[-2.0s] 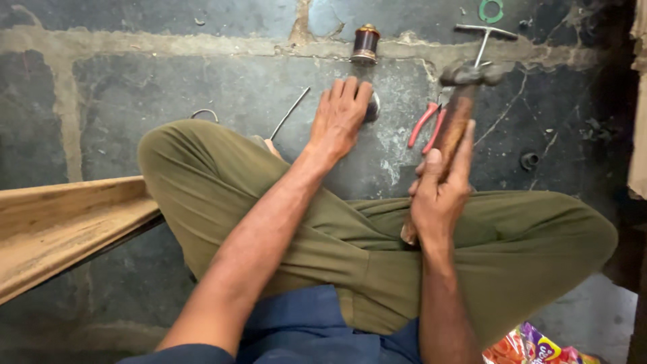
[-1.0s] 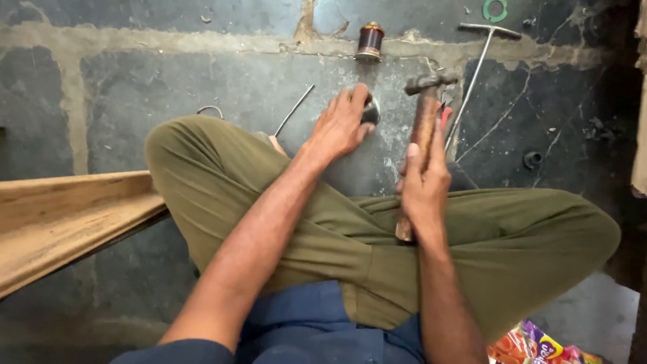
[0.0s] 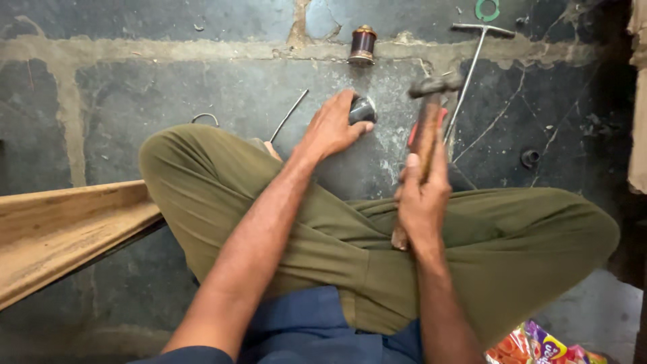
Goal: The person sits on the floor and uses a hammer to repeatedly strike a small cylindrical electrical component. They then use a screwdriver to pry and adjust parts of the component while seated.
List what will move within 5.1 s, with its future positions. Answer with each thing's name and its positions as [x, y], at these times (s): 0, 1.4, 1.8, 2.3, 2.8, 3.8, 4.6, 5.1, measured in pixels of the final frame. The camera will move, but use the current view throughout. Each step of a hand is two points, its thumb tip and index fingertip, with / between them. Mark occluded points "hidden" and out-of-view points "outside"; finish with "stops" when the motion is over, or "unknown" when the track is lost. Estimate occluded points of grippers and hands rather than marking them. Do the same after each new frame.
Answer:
wooden-handled hammer: [424, 144] [445, 148] [438, 139] [426, 145] [425, 145] [432, 136] [411, 119] [402, 132]
cylindrical metal housing: [362, 109] [366, 104] [367, 115] [373, 115] [371, 115] [365, 106] [383, 79] [405, 122]
left hand: [370, 126]/[354, 99] [369, 125]/[367, 86] [370, 139]/[366, 99] [382, 138]/[363, 95] [376, 137]/[366, 87] [371, 125]/[354, 90] [401, 103]/[371, 64] [391, 96]/[399, 114]
right hand: [411, 154]/[438, 123] [445, 144]/[455, 124] [423, 156]/[460, 128] [413, 157]/[450, 129] [413, 161]/[444, 133] [413, 157]/[455, 130] [412, 113]/[436, 89] [390, 139]/[425, 104]

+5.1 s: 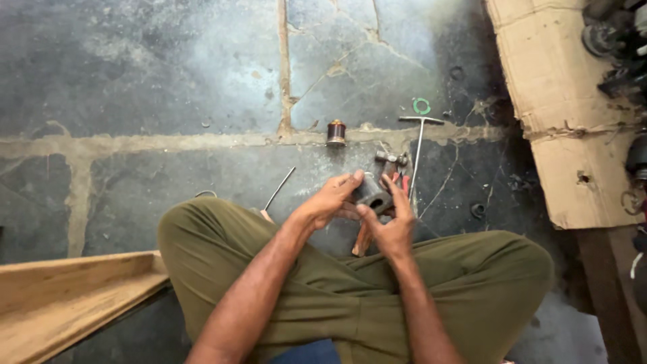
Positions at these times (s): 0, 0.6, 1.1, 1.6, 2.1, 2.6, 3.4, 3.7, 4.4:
cylindrical metal housing: [372, 194] [369, 237] hidden hidden hidden hidden hidden hidden hidden
copper coil spool: [336, 132] [336, 132] [336, 132] [336, 132] [336, 132] [325, 147] [313, 173] [249, 150] [307, 169]
left hand: [358, 174]/[366, 188] [246, 133]/[247, 130] [265, 140]/[260, 138] [275, 141]/[269, 136] [318, 150]/[298, 129] [336, 159]/[321, 138] [300, 163]/[316, 155] [216, 132]/[246, 129] [285, 148]/[300, 155]
right hand: [361, 209]/[385, 179] [379, 217]/[363, 220] outside [432, 172]/[451, 168] [370, 197]/[382, 179] [359, 232]/[356, 211] [423, 187]/[431, 174] [383, 208]/[390, 200] [406, 195]/[418, 178]

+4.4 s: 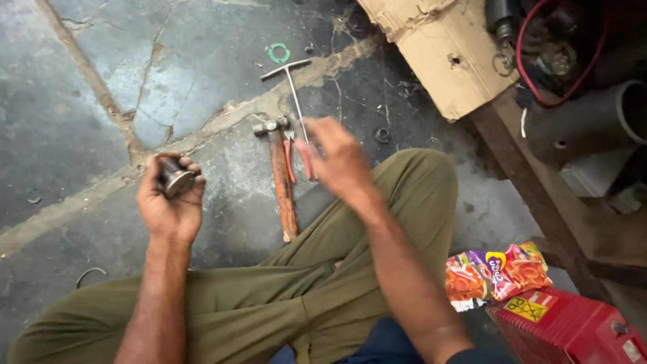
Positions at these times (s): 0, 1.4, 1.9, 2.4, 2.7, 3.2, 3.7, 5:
copper coil spool: [174, 177] [215, 173] [196, 171] [183, 176] [195, 184] [218, 183] [178, 178] [167, 168]
green and yellow screwdriver: hidden hidden hidden hidden [247, 179] [234, 183] [248, 174] [215, 206]
round metal end plate: hidden hidden hidden [220, 167] [231, 176] [228, 175] [225, 174] [251, 142]
left hand: [150, 160]/[173, 158] [218, 157]/[218, 157] [199, 150]/[222, 149] [174, 161]/[208, 153] [192, 163]/[215, 155] [237, 164]/[245, 162] [210, 156]/[208, 159] [159, 146]/[193, 143]
right hand: [300, 146]/[303, 123] outside unknown

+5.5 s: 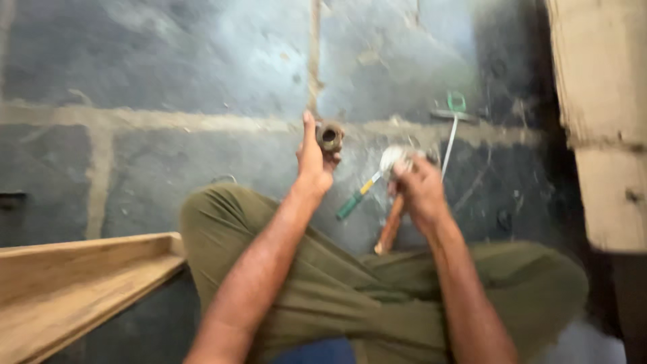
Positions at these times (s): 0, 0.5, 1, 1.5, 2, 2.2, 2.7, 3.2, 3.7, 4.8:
copper coil spool: [329, 136] [296, 129] [304, 126] [324, 149] [343, 157] [344, 158] [357, 161] [389, 176] [394, 176] [389, 189]
left hand: [305, 114]/[325, 125] [266, 117]/[287, 123] [277, 112]/[296, 121] [308, 123]/[323, 136] [323, 131]/[356, 149] [322, 134]/[351, 151] [338, 143]/[360, 158] [367, 160]/[386, 173] [389, 188]/[386, 162] [363, 175]/[398, 184]
right hand: [396, 167]/[392, 160] outside [371, 95]/[384, 66] [381, 204]/[398, 183] [366, 218]/[385, 191] [365, 221]/[382, 195] [371, 200]/[387, 178] [390, 190]/[408, 165] [399, 191]/[411, 168] [358, 224]/[368, 226]

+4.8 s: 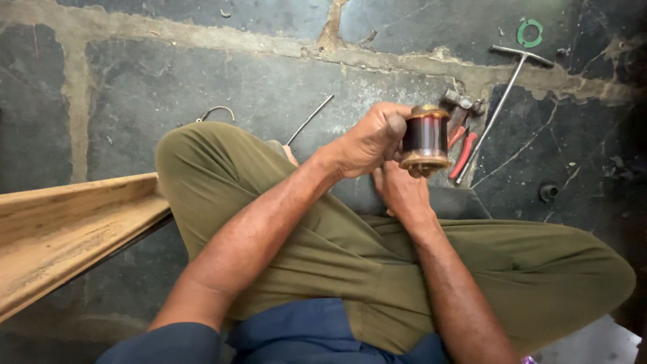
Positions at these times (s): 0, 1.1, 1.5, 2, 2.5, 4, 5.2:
wooden-handled hammer: [443, 136] [443, 136] [443, 136] [443, 136] [443, 136] [443, 136] [481, 147]
copper coil spool: [425, 140] [385, 107] [378, 110] [371, 101] [372, 112] [374, 104] [388, 102]
green and yellow screwdriver: hidden [414, 129] [402, 138] [423, 135] [416, 145] [409, 136] [343, 183]
left hand: [395, 119]/[436, 132] [399, 128]/[390, 119] [391, 130]/[364, 109] [384, 118]/[357, 90] [378, 125]/[366, 98] [372, 116]/[374, 98] [383, 118]/[384, 90]
right hand: [377, 169]/[388, 173] [415, 163]/[417, 127] [396, 151]/[406, 132] [415, 142]/[425, 126] [414, 156]/[416, 140] [419, 155]/[405, 129] [485, 133]/[498, 114]

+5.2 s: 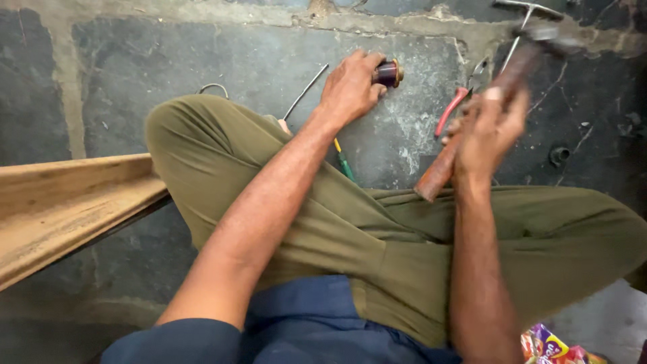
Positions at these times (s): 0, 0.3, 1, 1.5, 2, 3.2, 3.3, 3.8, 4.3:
wooden-handled hammer: [485, 109] [412, 132] [431, 125] [445, 128] [428, 148] [417, 122] stops
copper coil spool: [386, 73] [383, 72] [380, 71] [378, 68] [437, 92] [369, 44] [372, 52] [386, 99] [389, 103]
green and yellow screwdriver: [343, 160] [343, 160] [343, 160] [343, 160] [343, 160] [338, 146] [349, 143] [419, 121] [414, 120]
left hand: [382, 91]/[382, 60] [379, 89]/[381, 62] [376, 84]/[380, 60] [367, 84]/[367, 48] [413, 114]/[429, 65] [357, 11]/[383, 29] [380, 32]/[384, 39] [382, 51]/[402, 92] [392, 69]/[398, 95]
right hand: [489, 97]/[503, 76] [415, 115]/[451, 83] [428, 109]/[482, 72] [441, 110]/[454, 88] [432, 113]/[431, 105] [338, 169]/[347, 141] [350, 156]/[356, 132] [416, 146]/[430, 116] [406, 155]/[413, 126]

